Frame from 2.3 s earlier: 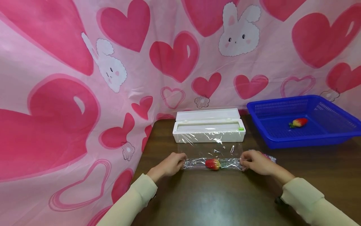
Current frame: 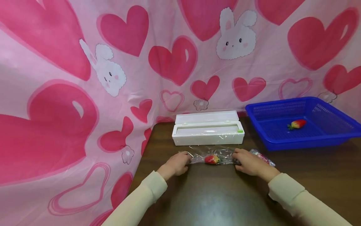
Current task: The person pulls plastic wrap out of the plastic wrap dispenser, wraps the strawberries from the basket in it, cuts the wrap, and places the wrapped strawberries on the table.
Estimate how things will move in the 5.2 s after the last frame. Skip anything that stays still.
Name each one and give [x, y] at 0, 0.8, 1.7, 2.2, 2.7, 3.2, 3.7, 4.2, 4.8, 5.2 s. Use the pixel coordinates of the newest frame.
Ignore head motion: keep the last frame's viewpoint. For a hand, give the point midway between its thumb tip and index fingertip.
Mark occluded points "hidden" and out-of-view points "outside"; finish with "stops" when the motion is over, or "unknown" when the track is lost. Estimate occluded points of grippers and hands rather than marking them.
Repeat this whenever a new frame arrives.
red and yellow strawberry: [212, 159] [210, 151] stops
sheet of clear plastic wrap: [212, 156] [210, 149] [212, 148] [215, 146] stops
left hand: [188, 166] [186, 154] [186, 155] [209, 147] [233, 133] [241, 132] [226, 133] [176, 134] stops
right hand: [235, 166] [235, 152] unknown

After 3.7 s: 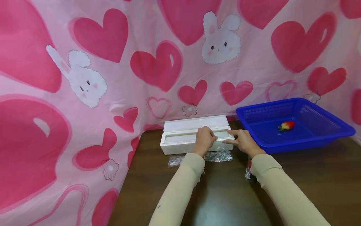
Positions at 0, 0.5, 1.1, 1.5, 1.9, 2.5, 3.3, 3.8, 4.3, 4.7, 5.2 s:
red and yellow strawberry: [201, 158] [201, 158] [201, 158] [201, 158] [199, 158] [200, 164] [203, 174] [203, 173] [203, 175] [199, 174] [199, 170]
sheet of clear plastic wrap: [209, 158] [209, 158] [209, 158] [209, 158] [196, 166] [196, 170] [201, 187] [200, 183] [195, 188] [189, 187] [188, 181]
left hand: [216, 139] [165, 144] [167, 146] [166, 144] [178, 167] [176, 172] [178, 175] [188, 175] [171, 177] [190, 173] [196, 176]
right hand: [226, 136] [225, 137] [226, 136] [228, 135] [227, 163] [230, 168] [235, 176] [222, 177] [227, 175] [201, 178] [201, 175]

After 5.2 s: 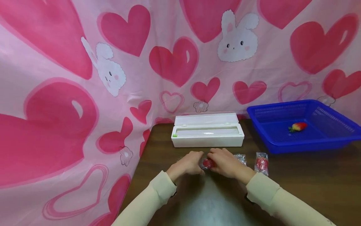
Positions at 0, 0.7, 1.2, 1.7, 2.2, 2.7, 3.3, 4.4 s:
red and yellow strawberry: [208, 163] [209, 158] [212, 164] [206, 159] [211, 160] [215, 161] [215, 166] [220, 162]
sheet of clear plastic wrap: [206, 163] [208, 157] [211, 163] [210, 158] [212, 160] [216, 161] [214, 166] [219, 162]
left hand: [205, 168] [210, 157] [210, 162] [205, 158] [209, 159] [212, 160] [213, 161] [204, 156]
right hand: [210, 167] [210, 160] [214, 164] [219, 157] [216, 158] [216, 158] [216, 168] [223, 167]

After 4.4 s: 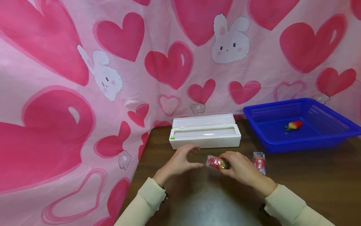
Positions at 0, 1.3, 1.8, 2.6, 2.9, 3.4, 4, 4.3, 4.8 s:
red and yellow strawberry: [217, 163] [251, 162] stops
sheet of clear plastic wrap: [216, 163] [251, 161] [252, 162] [253, 164] stops
left hand: [201, 158] [220, 139] [244, 140] [205, 141] [190, 141] [185, 139] [183, 134] [181, 133] [181, 130]
right hand: [220, 167] [255, 170] [257, 170] [257, 164] [251, 152] [226, 135] [228, 130] [228, 130] [227, 126]

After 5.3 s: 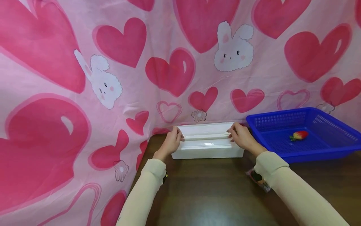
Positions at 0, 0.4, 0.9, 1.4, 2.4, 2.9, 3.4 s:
sheet of clear plastic wrap: [206, 136] [206, 135] [206, 132] [207, 142] [210, 191] [211, 194] [211, 197]
left hand: [181, 134] [179, 134] [173, 136] [162, 152] outside outside outside
right hand: [232, 132] [234, 131] [243, 130] [253, 141] outside outside unknown

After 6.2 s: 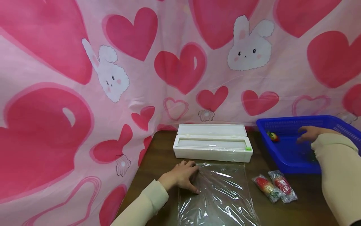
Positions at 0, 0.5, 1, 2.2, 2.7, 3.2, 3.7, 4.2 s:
red and yellow strawberry: [273, 137] hidden hidden [214, 200] [217, 201] [218, 205] stops
left hand: [199, 182] [200, 183] [200, 181] [204, 204] [197, 212] outside [182, 223] [186, 197]

